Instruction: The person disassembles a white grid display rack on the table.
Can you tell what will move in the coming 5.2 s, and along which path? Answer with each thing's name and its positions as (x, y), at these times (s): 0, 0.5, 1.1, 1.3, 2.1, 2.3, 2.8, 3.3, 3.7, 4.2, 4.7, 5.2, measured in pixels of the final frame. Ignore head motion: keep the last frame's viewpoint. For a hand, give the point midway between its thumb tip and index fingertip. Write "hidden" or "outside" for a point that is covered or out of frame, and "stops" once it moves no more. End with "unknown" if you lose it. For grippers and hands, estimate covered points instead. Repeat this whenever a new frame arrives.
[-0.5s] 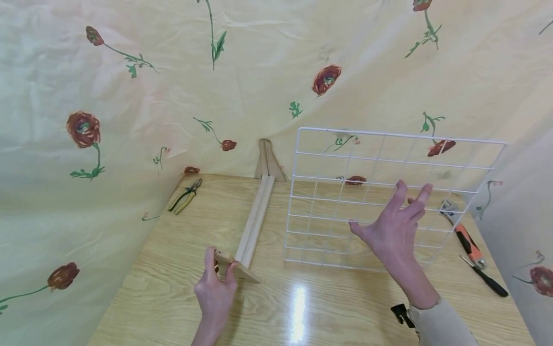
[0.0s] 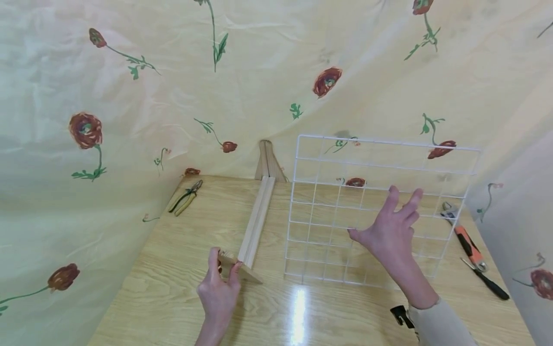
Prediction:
white wire grid panel: (372, 216) (367, 224) (358, 226) (356, 227) (348, 233) (347, 233) (344, 237) (342, 238) stops
right hand: (381, 211) (376, 214) (367, 213) (365, 214) (356, 220) (354, 222) (352, 225) (350, 226) stops

